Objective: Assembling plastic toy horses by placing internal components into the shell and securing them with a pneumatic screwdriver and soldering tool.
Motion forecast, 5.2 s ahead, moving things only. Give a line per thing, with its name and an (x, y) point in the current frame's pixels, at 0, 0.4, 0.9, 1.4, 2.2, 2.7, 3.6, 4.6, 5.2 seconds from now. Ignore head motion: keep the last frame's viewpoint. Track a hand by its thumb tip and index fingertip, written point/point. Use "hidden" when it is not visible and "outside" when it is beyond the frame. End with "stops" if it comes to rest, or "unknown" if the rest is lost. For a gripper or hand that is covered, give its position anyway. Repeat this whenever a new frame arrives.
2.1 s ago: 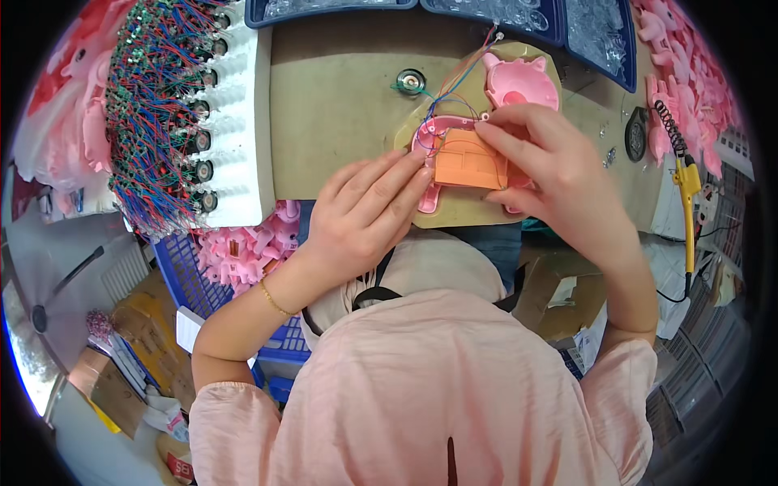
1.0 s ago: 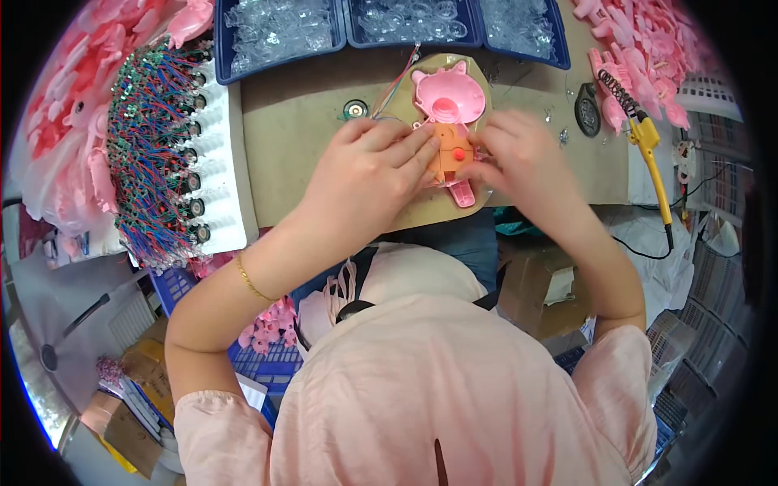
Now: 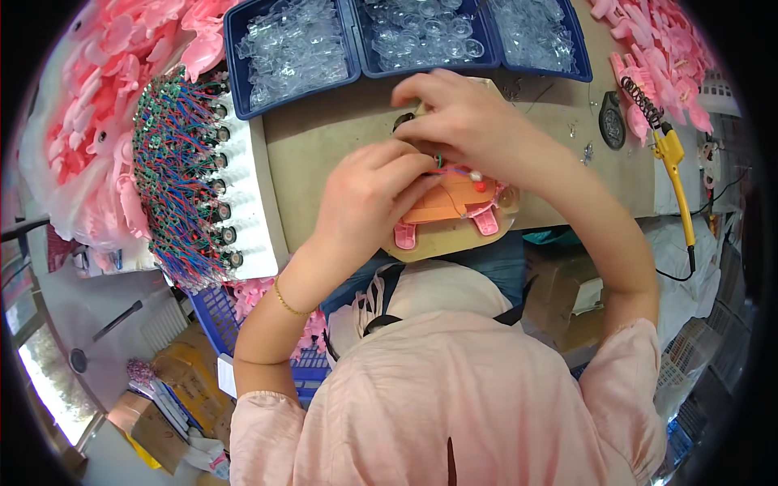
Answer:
small speaker with wire harness: (406, 124) (458, 143) (475, 139) (453, 138) (462, 137) stops
left hand: (430, 177)/(425, 167) (419, 169)/(412, 159) (423, 171)/(417, 162) (419, 169)/(419, 161) (432, 228)/(438, 199) (465, 224)/(473, 185) (438, 235)/(459, 209) (439, 242)/(449, 223) (450, 240)/(458, 224)
right hand: (434, 132)/(411, 118) (479, 146)/(475, 130) (484, 141)/(487, 128) (468, 133)/(472, 127) (493, 228)/(493, 201) (527, 201)/(523, 197) (513, 219)/(512, 216) (507, 191)/(502, 179) (507, 208)/(500, 189)

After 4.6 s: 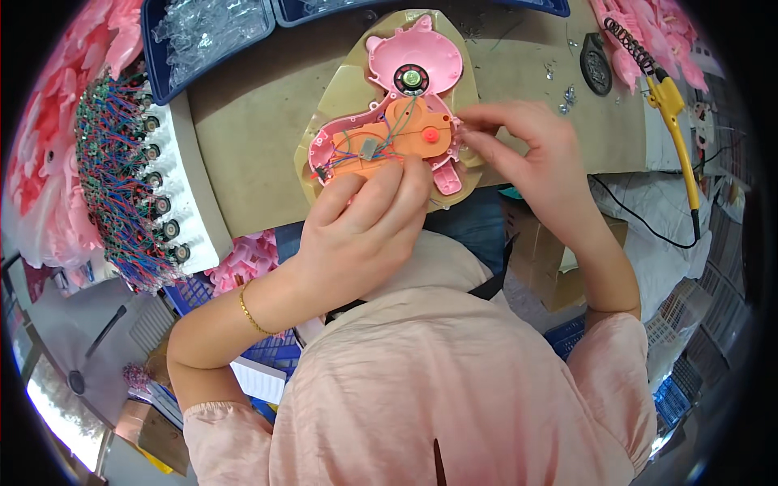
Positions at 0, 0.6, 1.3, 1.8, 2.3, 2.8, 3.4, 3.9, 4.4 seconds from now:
pink horse shell half with leg linkage: hidden hidden hidden (155, 28) (152, 81) (168, 192) (252, 232) (223, 186) (237, 180)
clear round plastic piece: hidden hidden hidden hidden (505, 150) (463, 145) (462, 141) (461, 138) (466, 143)
left hand: (395, 208)/(404, 185) (409, 205)/(416, 185) (410, 223)/(422, 189) (138, 10)/(140, 13) unknown
right hand: (476, 142)/(468, 127) (478, 162)/(467, 139) (347, 32)/(342, 28) outside (502, 171)/(507, 130) (474, 164)/(485, 109) (454, 161)/(415, 114) (473, 142)/(476, 132) (483, 162)/(479, 140)

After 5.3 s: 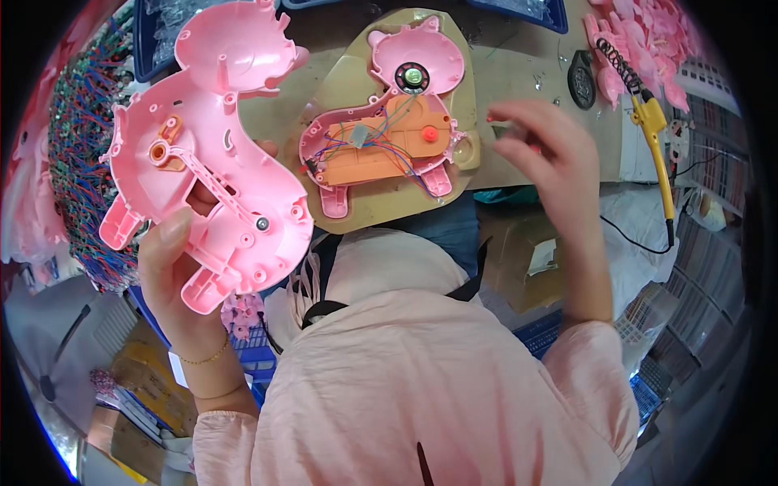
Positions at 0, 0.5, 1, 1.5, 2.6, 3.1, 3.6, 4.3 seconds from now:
pink horse shell half with leg linkage: (213, 164) (219, 156) (213, 150) (299, 117) (327, 128) (437, 135) (426, 99) (344, 134)
left hand: (174, 212)/(203, 134) (206, 210)/(214, 150) (190, 173)/(219, 128) (316, 153)/(304, 114) (352, 178)/(326, 147) (328, 151)/(372, 84) (364, 175)/(370, 139) (350, 217)/(364, 175)
right hand: (491, 154)/(490, 127) (457, 166)/(472, 125) (475, 180)/(440, 174) (414, 191)/(409, 174) (376, 167)/(388, 157) (501, 48)/(462, 15) (423, 131)/(367, 83) (374, 84)/(384, 86)

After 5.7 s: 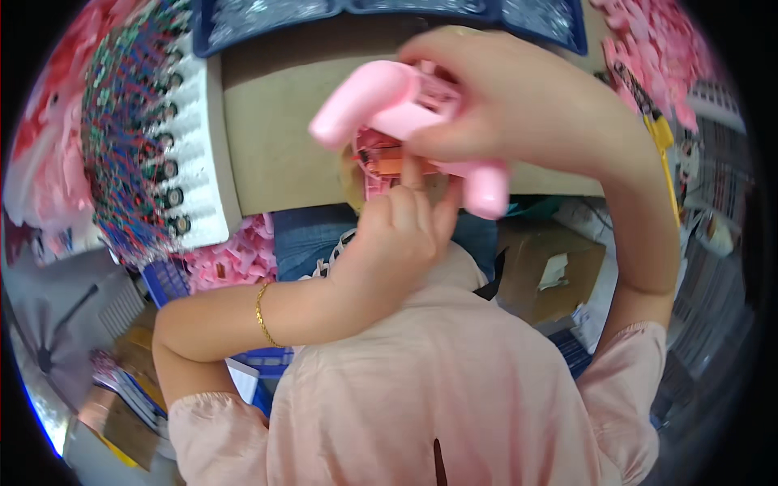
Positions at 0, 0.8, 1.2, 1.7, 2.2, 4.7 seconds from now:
pink horse shell half with leg linkage: (407, 115) (452, 133) (459, 107) (444, 126) (443, 130) (460, 122)
left hand: (405, 208)/(437, 170) (359, 197)/(361, 160) (444, 170)/(440, 72) (432, 176)/(457, 114) (429, 180)/(459, 108) (451, 134)/(470, 73)
right hand: (428, 131)/(412, 73) (467, 163)/(414, 105) (475, 171)/(431, 116) (469, 204)/(463, 223) (428, 43)/(435, 38) unknown

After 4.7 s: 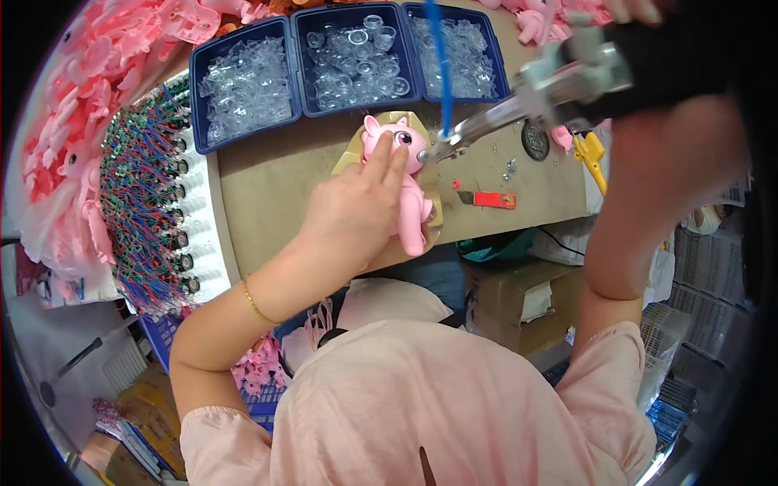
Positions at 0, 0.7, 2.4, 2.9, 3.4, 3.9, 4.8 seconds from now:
pneumatic screwdriver: (596, 79) (622, 118) (577, 32) (504, 62) (555, 94) (498, 89) (442, 42)
left hand: (389, 202)/(396, 150) (388, 189)/(395, 150) (269, 118)/(269, 113) (381, 290)/(372, 289) (384, 295)/(373, 298) (375, 300)/(371, 300) (360, 241)/(348, 191)

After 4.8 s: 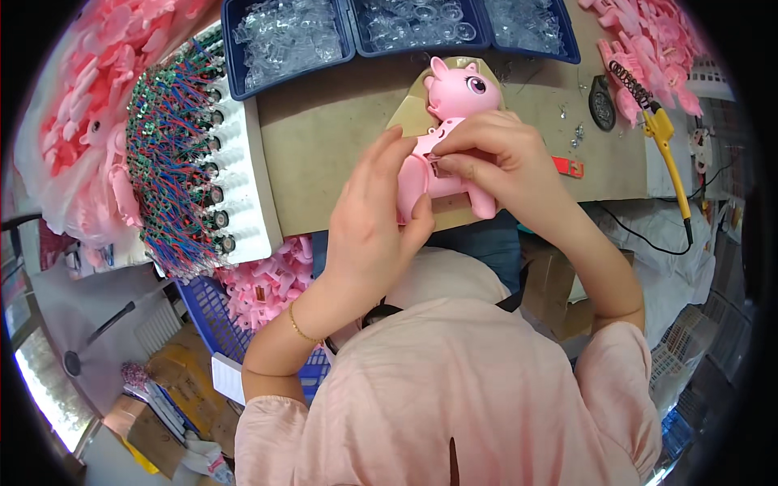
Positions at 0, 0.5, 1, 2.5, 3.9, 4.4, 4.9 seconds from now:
pink horse shell half with leg linkage: (447, 146) (447, 146) (447, 146) (405, 239) hidden hidden hidden
left hand: (423, 196)/(414, 137) (425, 210)/(426, 160) (444, 193)/(460, 126) (429, 302)/(397, 212) (202, 375)/(179, 344) (118, 277)/(158, 218) (112, 15)/(143, 11)
right hand: (452, 164)/(444, 152) (449, 204)/(447, 177) (511, 16)/(517, 12) (407, 294)/(403, 203) (462, 248)/(446, 206) (647, 32)/(650, 38) unknown

